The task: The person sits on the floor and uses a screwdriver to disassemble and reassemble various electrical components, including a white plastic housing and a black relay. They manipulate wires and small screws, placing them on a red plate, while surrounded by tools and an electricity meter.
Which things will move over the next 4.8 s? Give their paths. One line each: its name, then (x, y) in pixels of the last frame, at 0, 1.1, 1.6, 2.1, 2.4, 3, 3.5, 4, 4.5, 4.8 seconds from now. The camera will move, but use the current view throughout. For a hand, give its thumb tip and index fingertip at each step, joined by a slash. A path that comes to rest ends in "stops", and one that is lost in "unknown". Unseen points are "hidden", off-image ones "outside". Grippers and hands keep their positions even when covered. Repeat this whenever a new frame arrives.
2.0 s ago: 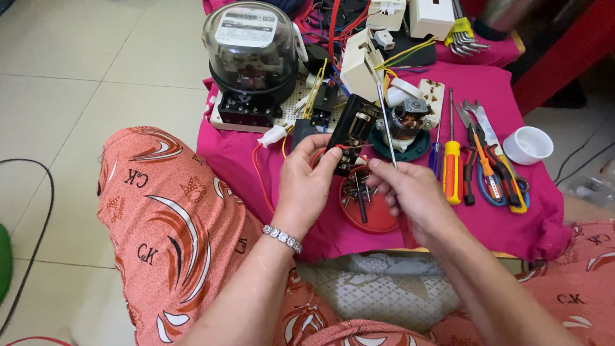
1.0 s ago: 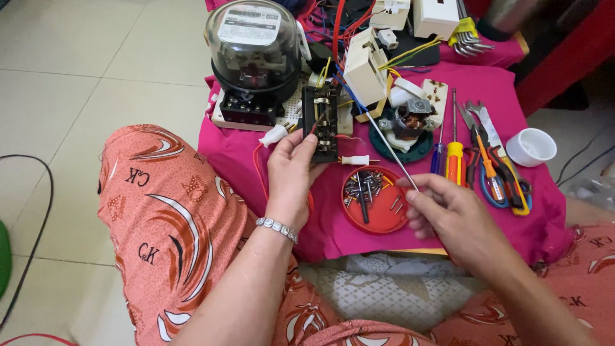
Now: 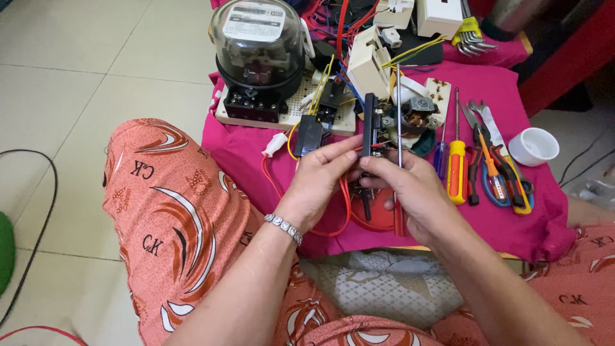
black switch block with brass contacts: (373, 130) (425, 130) (396, 134) (334, 138) (320, 122) (321, 124) (322, 125) stops
long red-handled screwdriver: (399, 152) (453, 155) (432, 153) (392, 168) (404, 202) (405, 219) (405, 220) (407, 219) stops
left hand: (352, 155)/(358, 137) (252, 122)/(235, 124) (340, 144)/(346, 133) (345, 154)/(341, 140) (335, 150)/(330, 135) stops
right hand: (362, 162)/(368, 160) (412, 156)/(420, 157) (388, 174)/(402, 162) (386, 197)/(392, 166) (411, 230)/(399, 204) (416, 244)/(404, 216) (417, 242)/(403, 216) (421, 239)/(405, 216) (431, 235)/(419, 213) (417, 252)/(424, 233)

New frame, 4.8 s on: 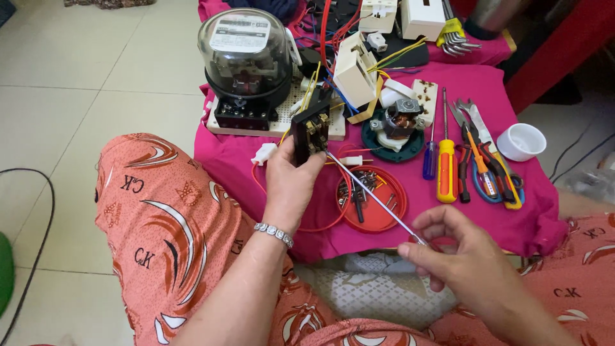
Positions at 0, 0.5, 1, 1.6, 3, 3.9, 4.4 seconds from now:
black switch block with brass contacts: (310, 132) (314, 133) (312, 130) (310, 128) (367, 158) (401, 139) (507, 103)
long red-handled screwdriver: (399, 220) (399, 222) (399, 217) (396, 219) (415, 170) (452, 153) (548, 117)
left hand: (319, 157)/(318, 139) (321, 157)/(322, 143) (320, 156)/(318, 137) (320, 155)/(320, 139) (354, 168)/(363, 159) (357, 173)/(362, 155) (321, 156)/(324, 149)
right hand: (406, 251)/(413, 232) (407, 250)/(410, 237) (410, 243)/(414, 232) (414, 232)/(394, 217) (389, 181)/(379, 179) (422, 170)/(407, 161) (523, 114)/(518, 119)

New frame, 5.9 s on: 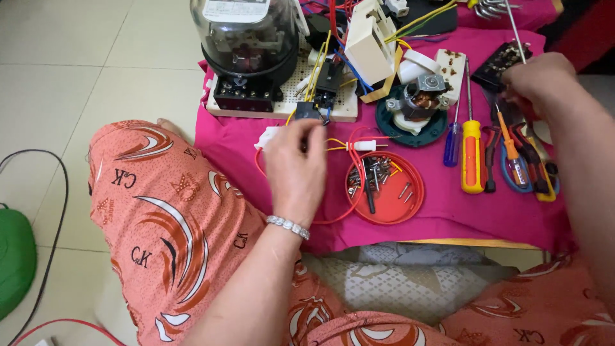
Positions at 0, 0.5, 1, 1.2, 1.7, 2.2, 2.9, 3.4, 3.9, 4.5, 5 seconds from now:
long red-handled screwdriver: (523, 58) (525, 94) (503, 138) (460, 193) (452, 228) (452, 223) (422, 186) (449, 183) (442, 186) (440, 197) (442, 205)
white plug with red cord: (268, 137) (277, 135) (297, 124) (333, 136) (356, 151) (344, 143) (343, 157) (363, 148) (362, 145) (367, 166) (349, 160)
left hand: (319, 131)/(318, 128) (279, 136)/(268, 136) (291, 122)/(290, 111) (333, 144)/(328, 116) (356, 165)/(354, 138) (345, 156)/(337, 128) (372, 199)/(366, 157) (393, 200)/(382, 143) (394, 187)/(378, 142) (384, 186)/(382, 184) (356, 186)/(367, 187)
right hand: (510, 80)/(509, 85) (519, 115)/(523, 91) (506, 178)/(499, 137) (470, 224)/(452, 196) (465, 260)/(446, 223) (466, 248)/(449, 216) (416, 204)/(407, 193) (441, 201)/(434, 192) (435, 205)/(428, 196) (443, 224)/(436, 210) (444, 230)/(444, 216)

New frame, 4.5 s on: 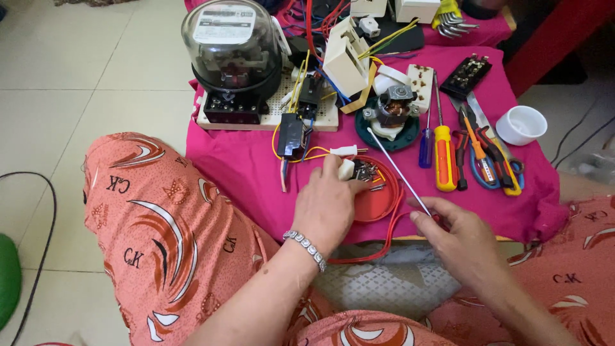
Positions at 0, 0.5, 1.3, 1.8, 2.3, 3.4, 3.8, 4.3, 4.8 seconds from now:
long red-handled screwdriver: (415, 196) (417, 203) (449, 218) (468, 237) (469, 227) (427, 221) (418, 227) (405, 229) (407, 230)
white plug with red cord: (346, 169) (328, 165) (336, 166) (336, 165) (338, 166) (338, 164) (337, 162) (334, 158) (337, 157)
left hand: (363, 188)/(361, 186) (336, 188)/(347, 190) (333, 182)/(323, 143) (334, 174)/(336, 157) (337, 178)/(339, 160) (338, 178)/(337, 159) (337, 175)/(333, 158) stops
right hand: (418, 221)/(413, 208) (419, 226)/(420, 214) (460, 238)/(452, 220) (482, 260)/(466, 242) (474, 247)/(458, 218) (441, 250)/(427, 215) (425, 250)/(407, 222) (432, 230)/(417, 241) (437, 229)/(433, 254)

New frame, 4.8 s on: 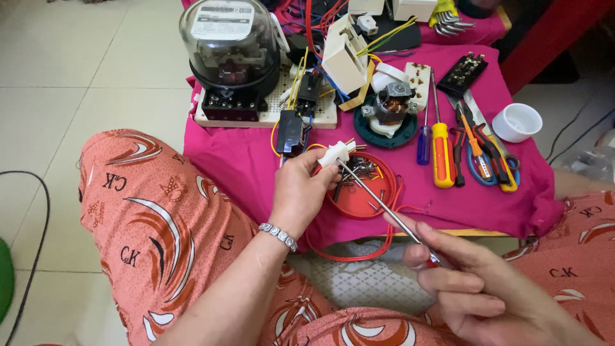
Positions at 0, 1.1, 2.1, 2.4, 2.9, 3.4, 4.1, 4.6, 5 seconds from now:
long red-handled screwdriver: (404, 227) (413, 252) (413, 229) (409, 224) (409, 227) (416, 224) (423, 219) (418, 211) (421, 207)
white plug with red cord: (334, 155) (344, 165) (363, 179) (362, 180) (364, 184) (365, 183) (364, 179) (367, 172) (358, 173)
left hand: (332, 172)/(334, 154) (340, 180)/(337, 163) (356, 194)/(355, 177) (358, 195)/(358, 178) (359, 199)/(360, 180) (360, 198)/(361, 180) (361, 191)/(355, 177) (363, 191)/(361, 172) (355, 189)/(353, 172)
right hand: (434, 225)/(430, 250) (408, 235)/(387, 244) (413, 230)/(400, 233) (404, 221)/(403, 220) (408, 219)/(400, 229) (413, 230)/(412, 228) (421, 219)/(414, 223) (380, 181)/(377, 189) (379, 193)/(381, 193)

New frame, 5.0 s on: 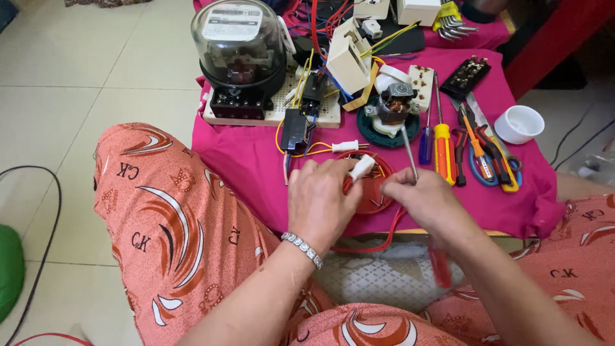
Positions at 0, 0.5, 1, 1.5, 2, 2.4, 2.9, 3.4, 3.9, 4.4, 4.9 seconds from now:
long red-handled screwdriver: (423, 204) (432, 212) (428, 211) (427, 213) (478, 177) (457, 169) (478, 123) (445, 136) (467, 179) (494, 171) (494, 172)
white plug with red cord: (361, 168) (360, 161) (379, 178) (371, 172) (353, 168) stops
white plug cover: hidden hidden hidden (375, 187) (429, 162) (408, 161) (441, 95) stops
yellow and red screwdriver: (443, 147) (443, 147) (443, 147) (443, 147) (443, 147) (443, 147) (443, 147) (445, 167) (481, 208) (489, 205) (491, 209)
small blue screwdriver: (426, 139) (426, 139) (426, 139) (426, 139) (426, 139) (426, 139) (426, 139) (426, 139) (455, 177) (466, 191) (462, 191)
left hand: (358, 184)/(357, 167) (354, 166)/(355, 163) (380, 200)/(377, 171) (366, 175)/(367, 170) (342, 162)/(357, 168) (344, 165)/(360, 171) stops
right hand: (382, 189)/(384, 190) (400, 161)/(395, 193) (391, 158)/(390, 175) (386, 176)/(386, 175) (444, 155)/(437, 149) (421, 153)/(416, 157) (450, 122)/(455, 129) (417, 151)/(455, 142) (458, 207)/(475, 181) (474, 195)/(494, 176) (478, 183)/(491, 173)

